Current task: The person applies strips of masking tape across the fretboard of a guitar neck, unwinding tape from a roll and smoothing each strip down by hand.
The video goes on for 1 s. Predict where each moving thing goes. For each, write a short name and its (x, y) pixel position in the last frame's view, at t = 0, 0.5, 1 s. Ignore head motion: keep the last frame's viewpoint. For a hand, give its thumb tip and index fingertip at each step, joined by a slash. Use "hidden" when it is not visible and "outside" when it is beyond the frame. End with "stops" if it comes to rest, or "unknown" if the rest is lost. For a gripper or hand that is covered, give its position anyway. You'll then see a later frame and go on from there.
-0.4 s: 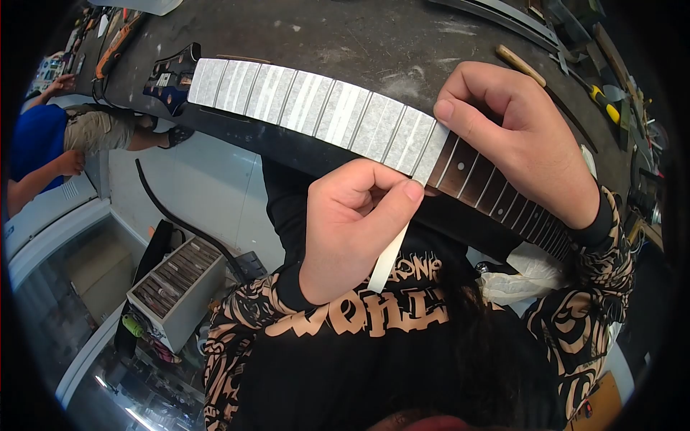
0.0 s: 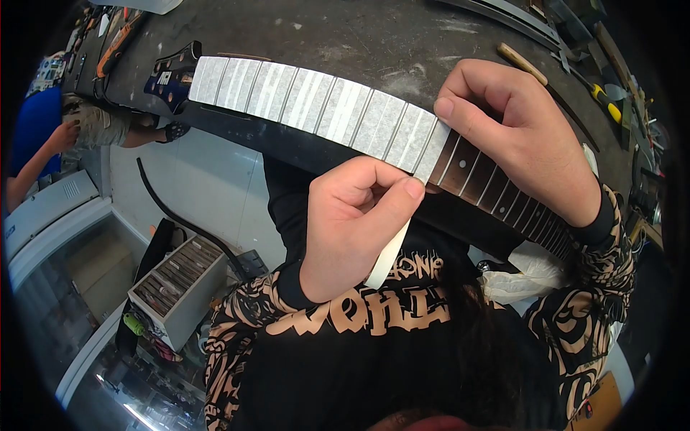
roll of white masking tape: (386, 259) (386, 254) (406, 226)
left hand: (412, 185)/(414, 193) (412, 185)/(412, 191) (416, 176)/(417, 172)
right hand: (440, 106)/(457, 120) (437, 108)/(453, 124) (451, 118)/(459, 112)

